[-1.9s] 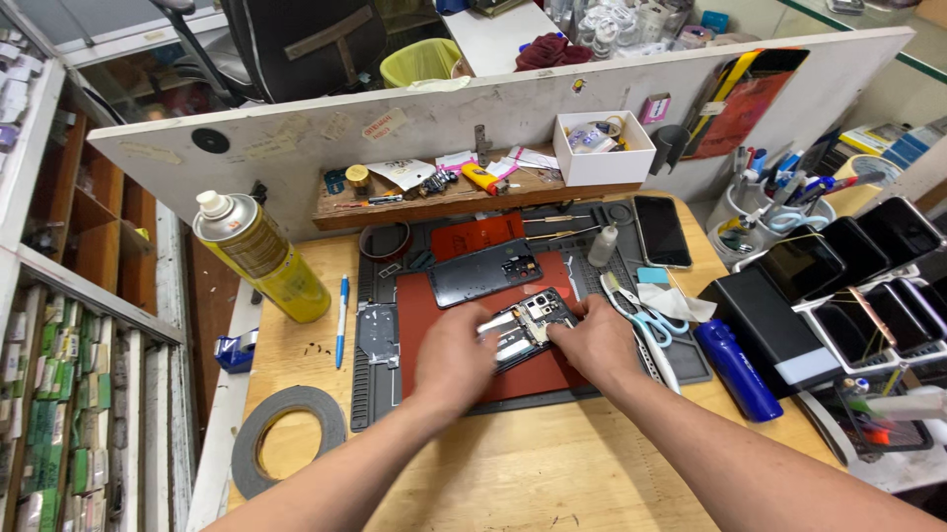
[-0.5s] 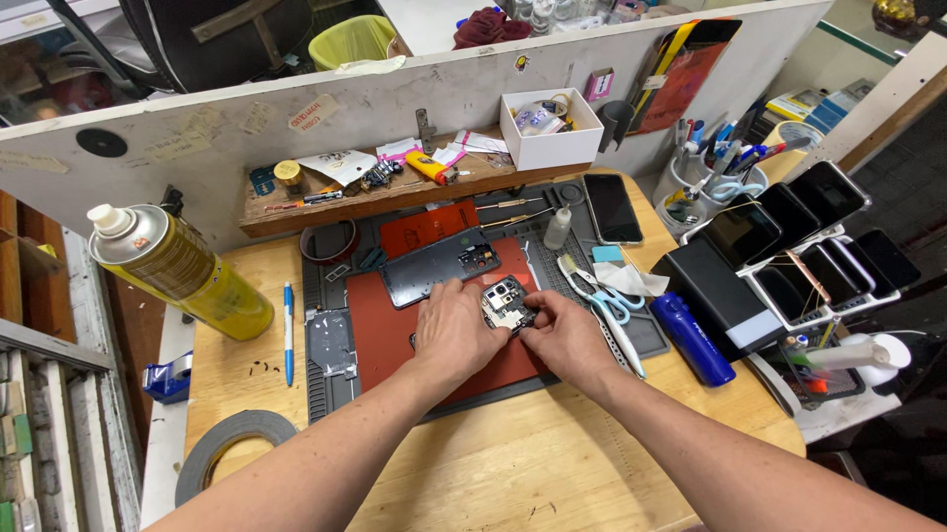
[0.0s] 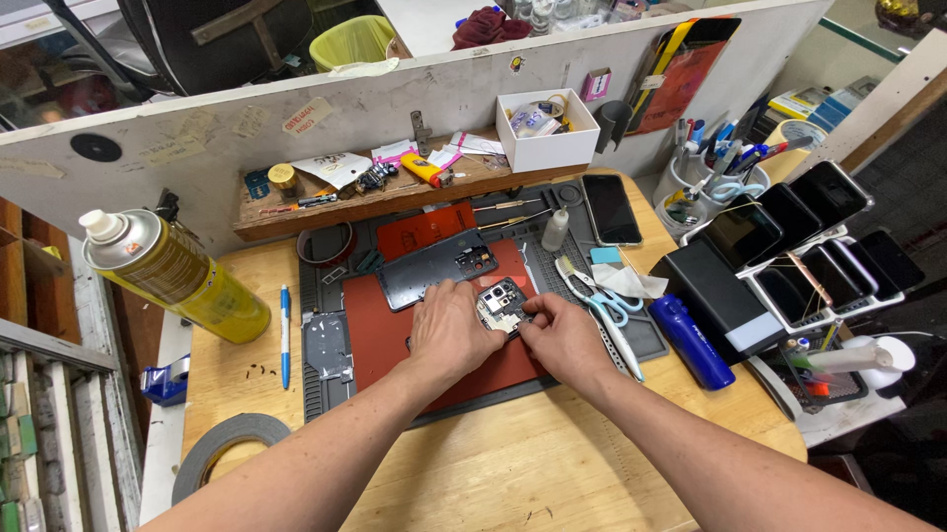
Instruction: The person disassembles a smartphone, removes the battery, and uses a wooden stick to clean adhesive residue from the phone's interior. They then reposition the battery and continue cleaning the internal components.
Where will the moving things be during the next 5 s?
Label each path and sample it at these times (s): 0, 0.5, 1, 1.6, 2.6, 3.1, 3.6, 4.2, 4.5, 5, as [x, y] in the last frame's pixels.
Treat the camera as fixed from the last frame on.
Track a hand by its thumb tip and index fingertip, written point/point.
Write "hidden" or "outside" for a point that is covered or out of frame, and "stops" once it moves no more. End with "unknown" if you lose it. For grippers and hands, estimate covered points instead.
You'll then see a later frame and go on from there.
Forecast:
left hand: [503, 335]/[473, 304] [504, 335]/[473, 301] [505, 331]/[472, 309] [503, 325]/[474, 303] [509, 338]/[481, 297] [505, 359]/[498, 332] [502, 359]/[501, 332] [499, 361]/[503, 332] [507, 374]/[505, 329] [501, 370]/[506, 324]
right hand: [522, 326]/[525, 313] [522, 318]/[532, 313] [524, 318]/[532, 313] [506, 317]/[532, 307] [507, 320]/[533, 305] [537, 312]/[528, 301] [523, 318]/[534, 307] stops

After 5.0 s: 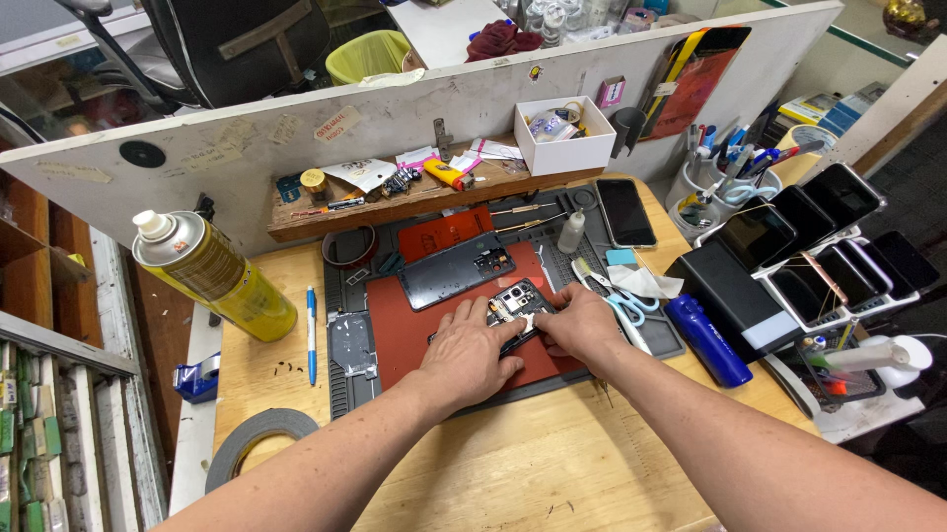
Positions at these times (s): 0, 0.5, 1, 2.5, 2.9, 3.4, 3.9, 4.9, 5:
thin wooden-colored stick tool: [602, 386] [602, 386] [602, 386] [462, 272] [455, 275] [463, 240] [460, 236] [491, 242] [505, 241]
right hand: [534, 321]/[551, 310] [525, 319]/[552, 305] [588, 318]/[600, 318] [501, 257]/[514, 268] [487, 266]/[492, 271] [497, 249]/[496, 247] [489, 237]/[491, 236] [519, 244]/[519, 247] [534, 242]/[538, 243]

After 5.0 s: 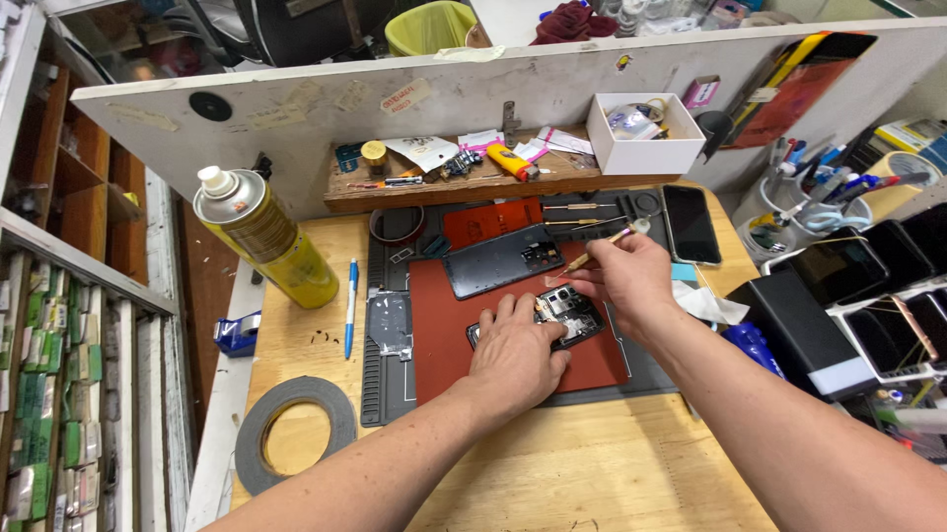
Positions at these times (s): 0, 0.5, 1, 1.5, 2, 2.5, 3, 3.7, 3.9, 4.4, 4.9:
thin wooden-colored stick tool: [595, 251] [631, 268] [619, 276] [617, 273] [610, 267] [612, 269] [613, 270] [625, 274] [624, 280] [620, 281] [615, 283]
left hand: [566, 361]/[560, 338] [577, 318]/[564, 301] [576, 320]/[565, 315] [567, 317]/[559, 319] [559, 318]/[557, 323] [561, 321]/[558, 328] [563, 333]/[554, 343] [557, 350]/[545, 319] [557, 385]/[559, 326] [562, 392]/[563, 334] [560, 388]/[564, 335]
right hand: [592, 244]/[596, 246] [624, 265]/[653, 249] [610, 274]/[655, 248] [606, 275]/[653, 244] [597, 272]/[642, 225] [596, 276]/[641, 230] [590, 288]/[632, 235] [613, 282]/[646, 237] [617, 283]/[645, 242] [604, 288]/[623, 253] [604, 295]/[620, 259]

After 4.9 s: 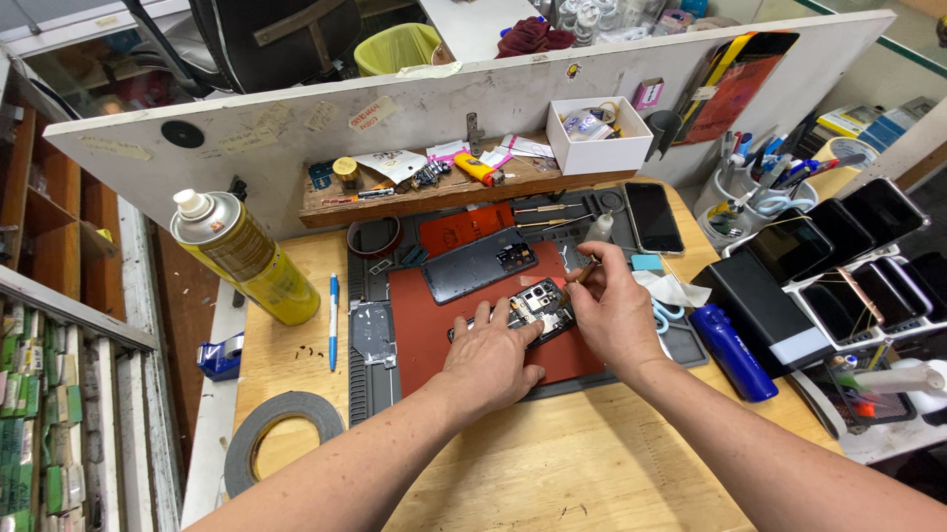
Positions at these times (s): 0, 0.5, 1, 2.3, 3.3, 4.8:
thin wooden-colored stick tool: [582, 275] [571, 271] [567, 272] [527, 277] stops
right hand: [573, 286]/[584, 251] [560, 283]/[573, 249] [559, 282]/[570, 249] [544, 287]/[537, 269] [551, 293]/[538, 271] [551, 290]/[544, 277]

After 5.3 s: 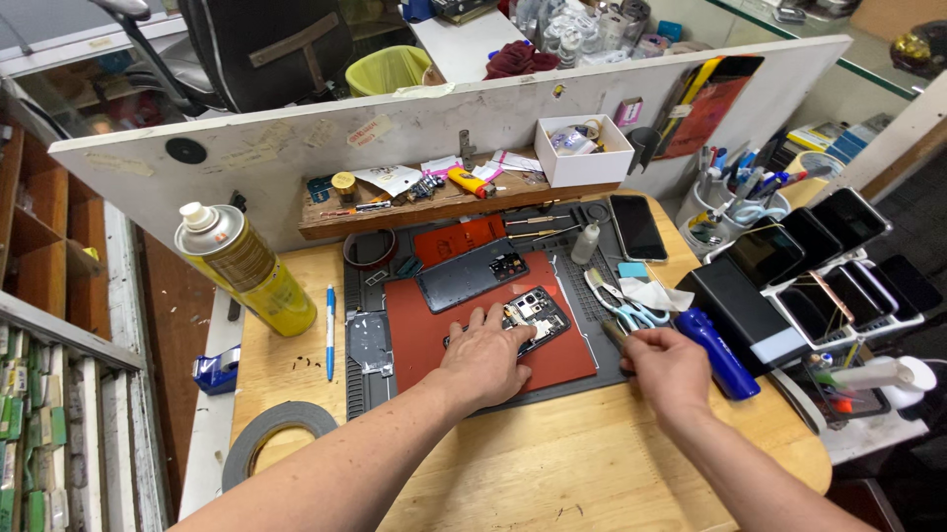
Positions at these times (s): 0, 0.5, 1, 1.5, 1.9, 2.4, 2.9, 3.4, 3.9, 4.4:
thin wooden-colored stick tool: [618, 337] [596, 336] [586, 348] stops
flat dark gray battery piece: [368, 341] [368, 341] [361, 338] [363, 313] [428, 298] [452, 303] [464, 312] [428, 303] [315, 313] [333, 321]
left hand: [522, 377]/[531, 332] [413, 341]/[409, 338] [369, 339]/[349, 343] [369, 335]/[360, 334] [421, 326]/[416, 324] [443, 314]/[447, 315] [446, 317]/[452, 323] [417, 319]/[424, 321] [388, 315]/[401, 313] [398, 323]/[408, 316]
right hand: [628, 338]/[628, 340] [601, 354]/[615, 335] [612, 350]/[623, 314] [614, 344]/[621, 322] [469, 307]/[474, 328] [498, 310]/[503, 324] [513, 302]/[511, 314] [492, 292]/[488, 306] [404, 334]/[409, 323] [421, 330]/[415, 305]

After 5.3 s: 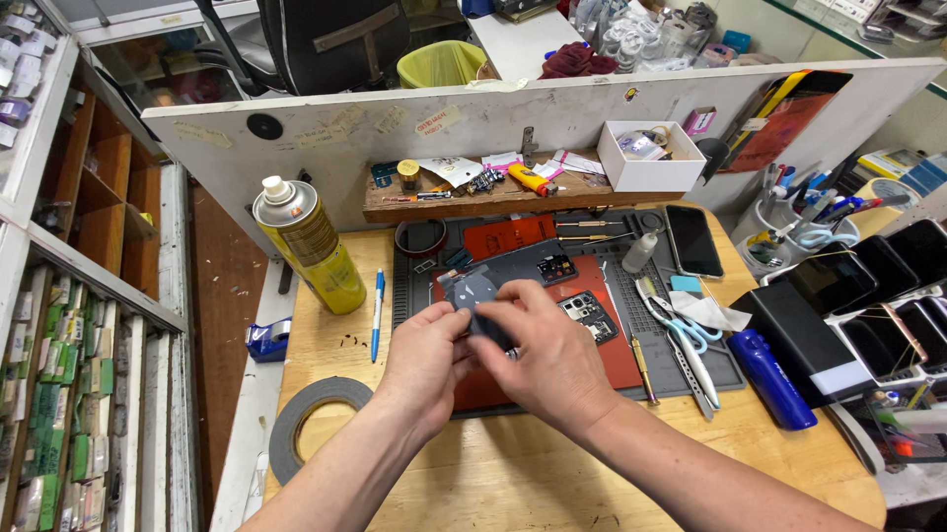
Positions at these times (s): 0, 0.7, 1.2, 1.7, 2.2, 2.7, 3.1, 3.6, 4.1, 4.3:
flat dark gray battery piece: [478, 301] [503, 328] [531, 342] [542, 332] stops
left hand: [466, 311]/[475, 309] [476, 307]/[515, 325] [504, 347]/[507, 330] [525, 332]/[530, 313] stops
right hand: [480, 343]/[487, 306] [522, 292]/[516, 295] [581, 359]/[576, 360] [603, 366]/[598, 355] [598, 363]/[593, 343] [596, 358]/[588, 330] [593, 356]/[582, 327] stops

